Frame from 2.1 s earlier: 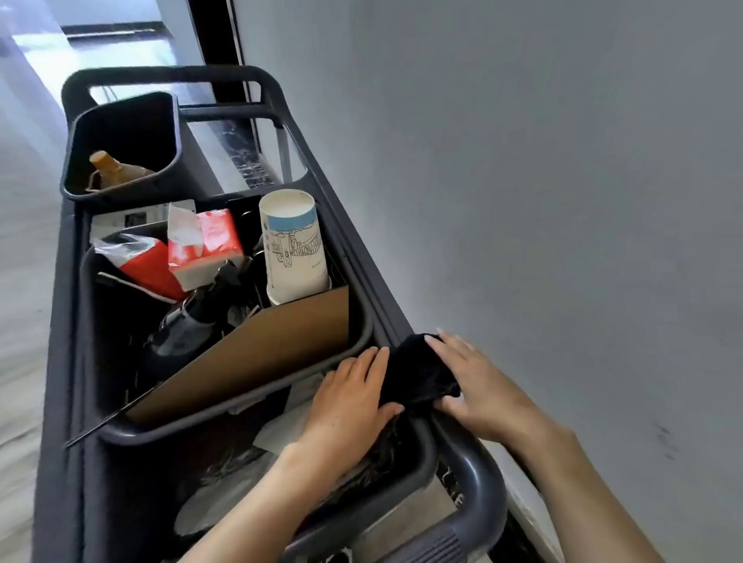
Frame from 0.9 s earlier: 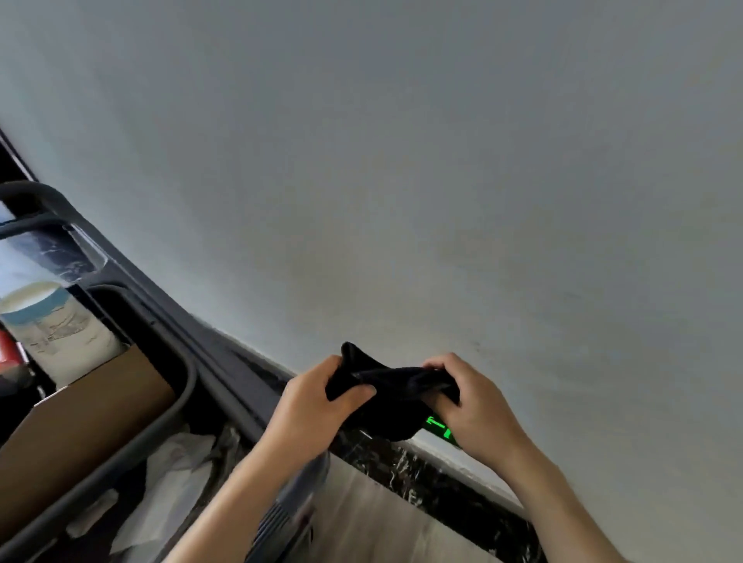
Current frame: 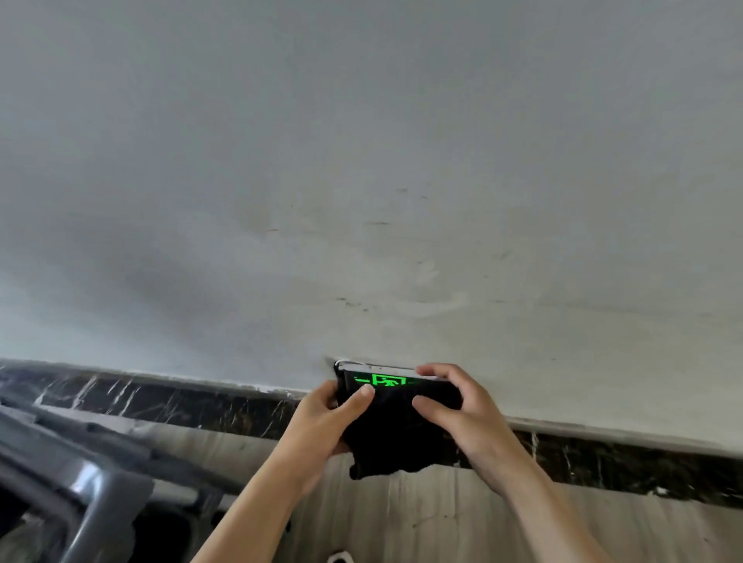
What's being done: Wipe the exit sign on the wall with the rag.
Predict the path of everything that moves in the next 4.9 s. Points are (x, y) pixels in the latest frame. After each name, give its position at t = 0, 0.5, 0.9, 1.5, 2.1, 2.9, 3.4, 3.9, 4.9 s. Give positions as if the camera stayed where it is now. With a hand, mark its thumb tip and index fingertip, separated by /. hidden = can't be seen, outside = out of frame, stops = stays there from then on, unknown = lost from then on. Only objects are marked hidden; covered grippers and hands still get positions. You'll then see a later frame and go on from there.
black cloth rag: (395, 427) (397, 411) (384, 407) (378, 410) (387, 399) (377, 386) (350, 367) (362, 368) (438, 383)
left hand: (371, 394)/(369, 392) (381, 422)/(377, 390) (375, 413)/(374, 403) (371, 403)/(371, 394) (357, 343)/(357, 324) (377, 323)/(387, 310) stops
right hand: (412, 402)/(415, 372) (411, 406)/(412, 387) (393, 407)/(393, 392) (386, 403)/(384, 395) (397, 392)/(392, 385) (372, 389)/(381, 374) (345, 378)/(345, 363) (359, 387)/(360, 366) (436, 403)/(434, 388)

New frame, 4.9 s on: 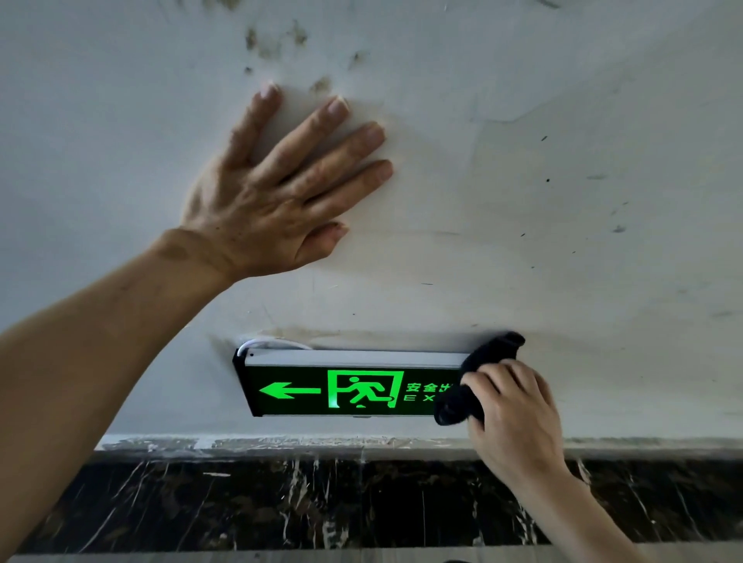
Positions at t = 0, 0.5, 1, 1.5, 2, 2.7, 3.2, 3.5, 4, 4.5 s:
black cloth rag: (478, 374) (532, 405) (507, 383) (476, 430) (453, 470) (375, 445) (257, 455) (263, 496) (479, 413) (361, 396)
left hand: (343, 204)/(377, 137) (344, 206)/(378, 140) (346, 209)/(377, 138) (344, 207)/(376, 140) (342, 208)/(379, 143) (340, 203)/(376, 140) (341, 207)/(376, 154) (342, 205)/(380, 144) (339, 199)/(374, 131) (340, 203)/(376, 142)
right hand: (476, 421)/(469, 388) (528, 390)/(549, 368) (505, 381)/(506, 357) (478, 425)/(476, 399) (457, 460)/(452, 452) (372, 438)/(378, 421) (260, 450)/(263, 428) (272, 491)/(278, 464) (475, 406)/(501, 394) (350, 400)/(365, 383)

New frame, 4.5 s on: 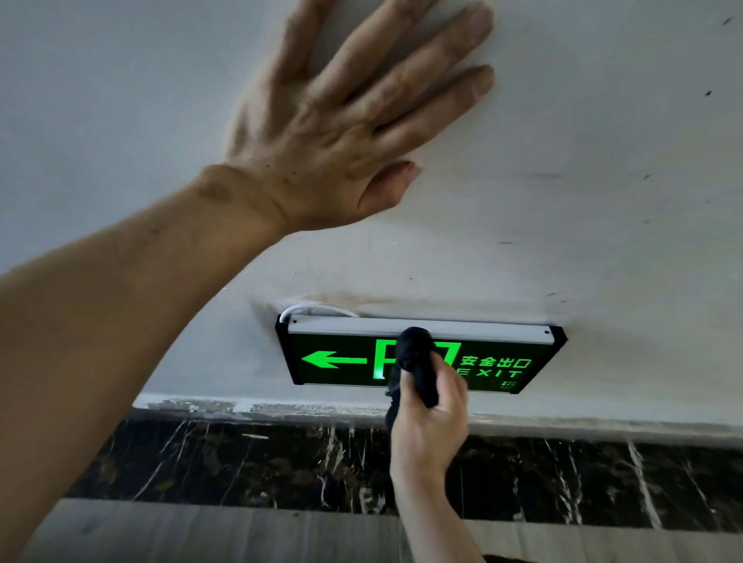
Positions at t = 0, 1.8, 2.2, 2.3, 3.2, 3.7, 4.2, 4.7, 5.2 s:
black cloth rag: (412, 369) (335, 376) (356, 394) (364, 401) (446, 471) (471, 436) (310, 436) (222, 413) (267, 332)
right hand: (400, 373)/(417, 355) (330, 391)/(341, 366) unknown

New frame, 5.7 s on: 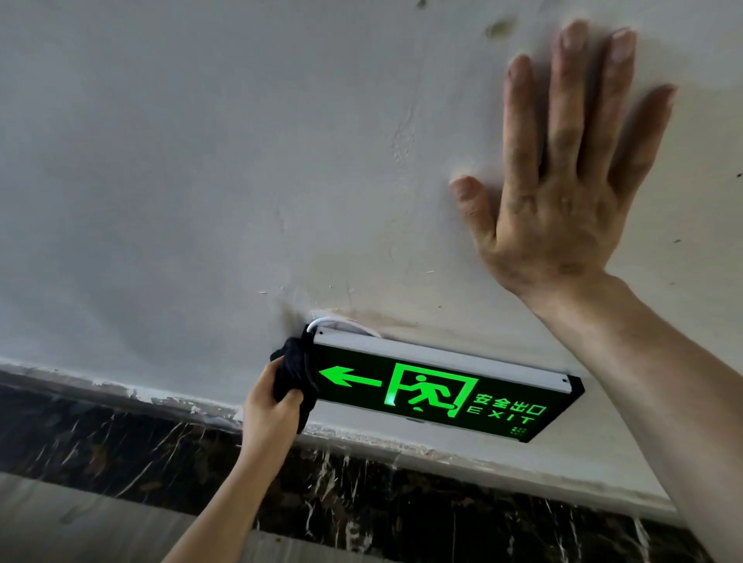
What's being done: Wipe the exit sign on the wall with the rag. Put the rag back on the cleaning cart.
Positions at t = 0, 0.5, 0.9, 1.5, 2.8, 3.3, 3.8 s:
black cloth rag: (296, 378) (321, 443) (376, 480) (444, 540) hidden hidden hidden
left hand: (293, 396)/(303, 368) (311, 458)/(326, 434) (371, 489)/(387, 457) (449, 513)/(468, 472) unknown
right hand: (463, 166)/(530, 62) (462, 164)/(533, 62) (463, 164)/(527, 61) (503, 411)/(464, 372) unknown

